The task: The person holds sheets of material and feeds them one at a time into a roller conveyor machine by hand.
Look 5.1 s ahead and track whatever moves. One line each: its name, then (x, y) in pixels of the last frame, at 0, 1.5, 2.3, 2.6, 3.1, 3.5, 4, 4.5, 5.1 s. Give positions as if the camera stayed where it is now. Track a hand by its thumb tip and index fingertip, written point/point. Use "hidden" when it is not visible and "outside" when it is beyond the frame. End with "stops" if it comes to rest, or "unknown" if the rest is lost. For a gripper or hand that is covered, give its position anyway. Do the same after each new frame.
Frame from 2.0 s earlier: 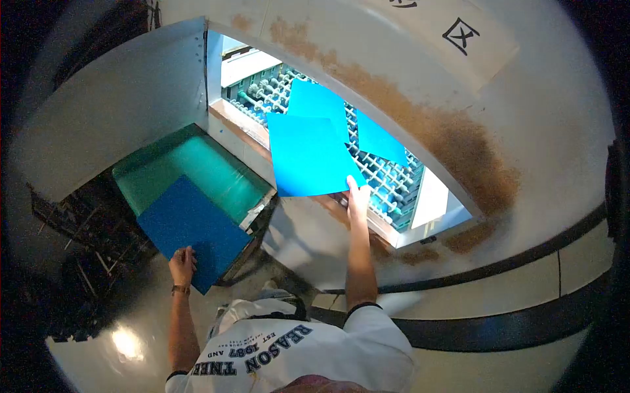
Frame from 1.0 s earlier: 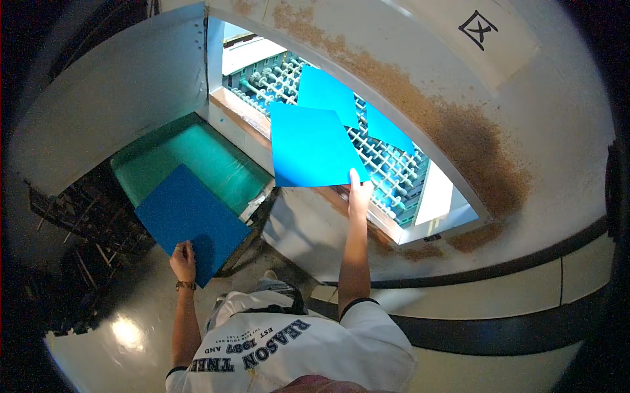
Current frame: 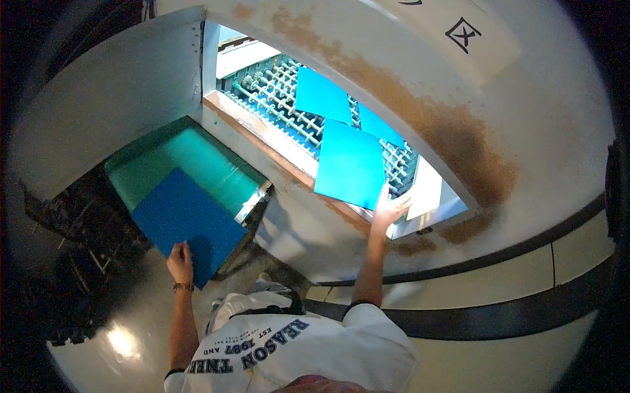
blue sheet: (350, 164) (352, 152) (371, 130) stops
blue sheet: (188, 224) (187, 225) (211, 204) (279, 106) (286, 120) (295, 113) (296, 115) (299, 111) (309, 110)
left hand: (184, 244)/(186, 249) (175, 266)/(173, 281) (175, 252)/(185, 264) (193, 240)/(196, 251) (192, 242)/(196, 252) (192, 242)/(195, 251) (193, 243)/(196, 252) (192, 242)/(196, 251) (168, 272)/(176, 283)
right hand: (385, 186)/(409, 186) (351, 172)/(356, 170) (264, 196)/(261, 194) (305, 138)/(303, 131) (309, 141)/(302, 143) (316, 133)/(307, 134) (287, 143)/(299, 132) (288, 147)/(296, 136) (292, 144)/(304, 132)

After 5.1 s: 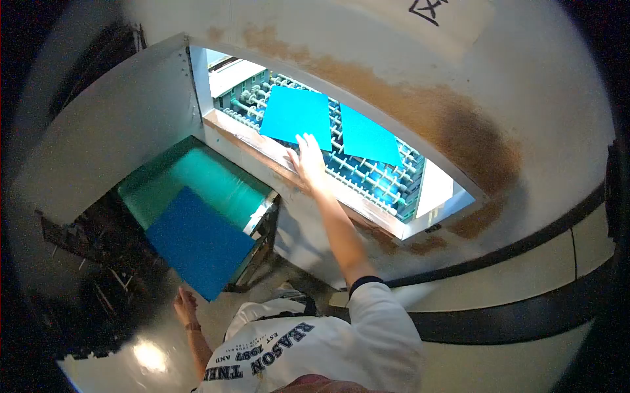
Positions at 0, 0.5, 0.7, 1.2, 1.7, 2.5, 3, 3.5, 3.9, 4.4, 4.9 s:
blue sheet: (297, 117) (294, 102) stops
blue sheet: (199, 242) (192, 245) (184, 246) (206, 233) (320, 160) (321, 164) (320, 162) (334, 162) (355, 167) (356, 160) (352, 157)
left hand: (181, 285)/(190, 295) (187, 288)/(189, 295) (178, 286)/(182, 292) (190, 276)/(197, 284) (199, 258)/(201, 260) (199, 259)/(200, 263) (198, 259)/(200, 262) (198, 259)/(200, 263) (199, 259)/(200, 262) (176, 270)/(184, 277) (197, 283)/(199, 295)
right hand: (289, 153)/(300, 140) (286, 166)/(287, 157) (261, 216)/(256, 215) (265, 227)/(263, 217) (362, 187)/(362, 177) (361, 191)/(363, 180) (362, 189)/(363, 179) (378, 188)/(379, 179) (397, 189)/(412, 179) (349, 193)/(358, 184) (360, 185)/(368, 180)

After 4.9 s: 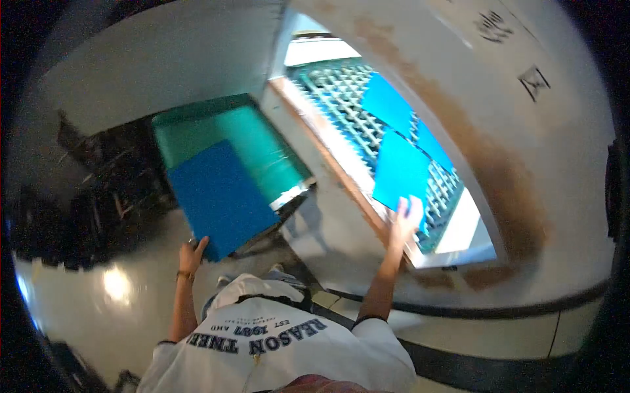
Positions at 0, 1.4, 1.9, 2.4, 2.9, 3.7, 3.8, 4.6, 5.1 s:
blue sheet: (402, 174) (408, 178) (415, 170) (431, 161) stops
blue sheet: (220, 198) (336, 127) (336, 130) (334, 128) (348, 116) (354, 115) (355, 114) (371, 110) (371, 110)
left hand: (204, 238)/(201, 251) (221, 212)/(220, 224) (219, 213)/(219, 224) (219, 216)/(219, 225) (220, 217)/(220, 225) (219, 217)/(219, 224) (217, 216)/(218, 225) (201, 245)/(200, 255) (213, 249)/(215, 256)
right hand: (401, 203)/(408, 202) (366, 174)/(353, 173) (388, 184)/(400, 177) (351, 165)/(363, 150) (335, 144)/(346, 136) (352, 141)/(361, 140) (350, 143)/(359, 141) (265, 250)/(261, 245) (264, 220)/(262, 217)

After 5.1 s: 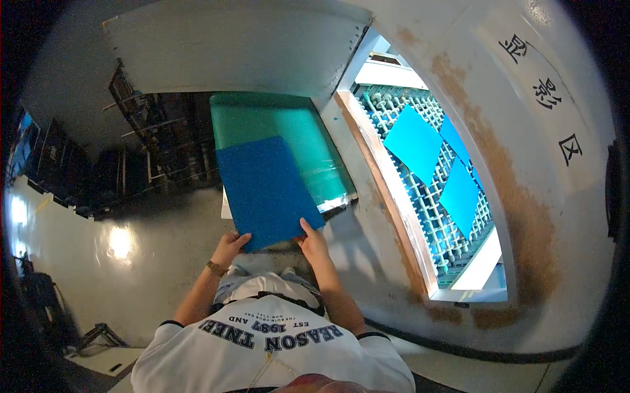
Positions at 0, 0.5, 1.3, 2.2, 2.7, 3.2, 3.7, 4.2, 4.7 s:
blue sheet: (267, 192) (270, 191) (415, 180) (435, 216) (435, 215) (436, 215) (435, 215) (439, 209) (444, 204)
left hand: (248, 235)/(248, 242) (233, 225)/(234, 232) (256, 201)/(252, 205) (254, 193)/(251, 205) (255, 193)/(253, 205) (254, 193)/(252, 205) (253, 194)/(252, 205) (256, 193)/(253, 205) (224, 202)/(225, 210)
right hand: (305, 221)/(303, 218) (323, 210)/(323, 209) (452, 235)/(451, 224) (417, 237)/(429, 232) (417, 236)/(429, 232) (417, 237)/(429, 232) (417, 237)/(428, 232) (424, 227)/(432, 225) (426, 217)/(435, 215)

